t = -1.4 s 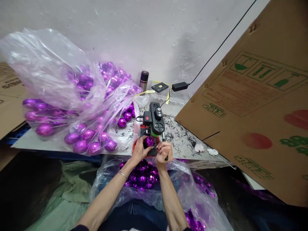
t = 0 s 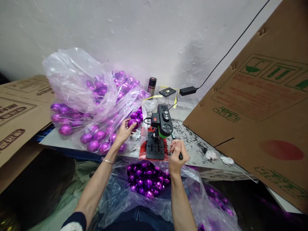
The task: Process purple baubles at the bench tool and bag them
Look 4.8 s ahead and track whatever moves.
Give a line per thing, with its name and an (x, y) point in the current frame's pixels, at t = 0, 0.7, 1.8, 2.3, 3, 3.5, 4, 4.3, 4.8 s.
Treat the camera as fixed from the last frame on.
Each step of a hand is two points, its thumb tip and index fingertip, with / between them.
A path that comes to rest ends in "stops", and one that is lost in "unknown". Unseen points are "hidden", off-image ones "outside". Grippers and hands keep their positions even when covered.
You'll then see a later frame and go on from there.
shiny purple bauble: (132, 124) (154, 144) (158, 146) (157, 166) hidden hidden hidden hidden hidden
shiny purple bauble: (138, 121) (138, 121) (138, 121) (138, 121) (139, 122) (155, 143) (158, 142) stops
black drill press lever: (180, 155) (182, 153) (173, 160) (183, 153) (181, 155) (184, 150) (183, 153) (183, 154) (178, 158)
left hand: (136, 123)/(132, 120) (157, 149)/(153, 139) (159, 150)/(156, 140) (158, 173)/(158, 159) (141, 126)/(138, 119) (155, 150)/(149, 142) (157, 151)/(152, 141) (158, 150)/(154, 140) (160, 150)/(155, 140)
right hand: (179, 142)/(171, 152) (180, 140)/(173, 151) (174, 152)/(167, 158) (181, 139)/(173, 150) (179, 143)/(171, 152) (181, 137)/(174, 148) (180, 140)/(173, 150) (180, 141)/(173, 151) (176, 148)/(169, 155)

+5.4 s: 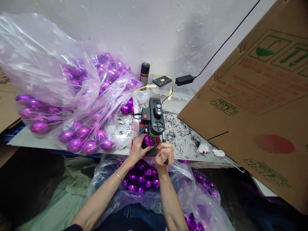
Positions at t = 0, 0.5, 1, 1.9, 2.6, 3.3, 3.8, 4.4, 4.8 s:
shiny purple bauble: (125, 110) (125, 110) (125, 110) (126, 113) (142, 138) (148, 142) (148, 140) stops
black drill press lever: (166, 158) (166, 159) (176, 151) (171, 157) (175, 153) (174, 155) (173, 155) (167, 159) (166, 159)
left hand: (152, 145)/(148, 135) (153, 145)/(149, 135) (150, 154)/(148, 141) (131, 115)/(128, 110) (144, 140)/(141, 134) (150, 148)/(148, 137) (151, 143)/(149, 135) stops
right hand: (166, 152)/(159, 156) (166, 152)/(158, 155) (172, 139)/(164, 150) (169, 144)/(161, 153) (171, 139)/(163, 149) (170, 141)/(163, 150) (170, 142)/(162, 151) (165, 151)/(158, 156) (165, 152)/(158, 156)

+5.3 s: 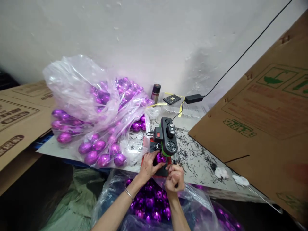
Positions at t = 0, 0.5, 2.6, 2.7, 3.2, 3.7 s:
shiny purple bauble: (161, 158) (153, 182) hidden hidden hidden hidden
black drill press lever: (176, 181) (188, 180) (184, 166) stops
open clear bag of purple baubles: (150, 205) (150, 205) (146, 201) stops
left hand: (163, 162)/(160, 152) (156, 186)/(153, 165) (157, 155)/(152, 142) stops
right hand: (178, 174)/(169, 178) (186, 163)/(177, 174) (173, 220)/(170, 211) stops

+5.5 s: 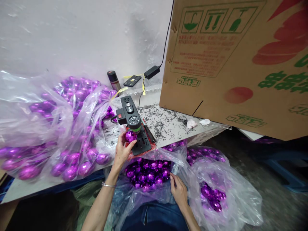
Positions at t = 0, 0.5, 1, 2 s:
shiny purple bauble: (131, 136) (131, 136) (131, 136) (134, 166)
left hand: (135, 139)/(127, 132) (136, 139)/(128, 132) (136, 139)/(127, 132) (127, 166)/(135, 164)
right hand: (171, 178)/(168, 174) (171, 178)/(168, 174) (171, 178)/(168, 174) (171, 187)/(165, 181)

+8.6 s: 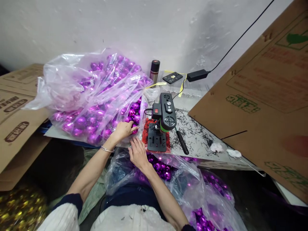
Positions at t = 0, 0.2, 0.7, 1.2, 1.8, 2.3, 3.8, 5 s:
shiny purple bauble: (134, 128) (134, 129) (143, 140) (147, 135) (155, 137) (158, 137) (158, 138) hidden
black drill press lever: (182, 143) (182, 143) (182, 143) (182, 143) (182, 143) (182, 143) (174, 154) (183, 144)
left hand: (137, 127)/(132, 126) (138, 130)/(135, 126) (138, 137)/(141, 137) (149, 134)/(144, 130) (159, 142)/(154, 132) (161, 142)/(156, 132) (160, 141)/(156, 132) (140, 193)/(141, 177)
right hand: (129, 148)/(128, 140) (129, 148)/(129, 141) (138, 171)/(133, 163) (144, 179)/(140, 171) (156, 185)/(151, 176) (175, 150)/(190, 139) (173, 148)/(166, 150) unknown

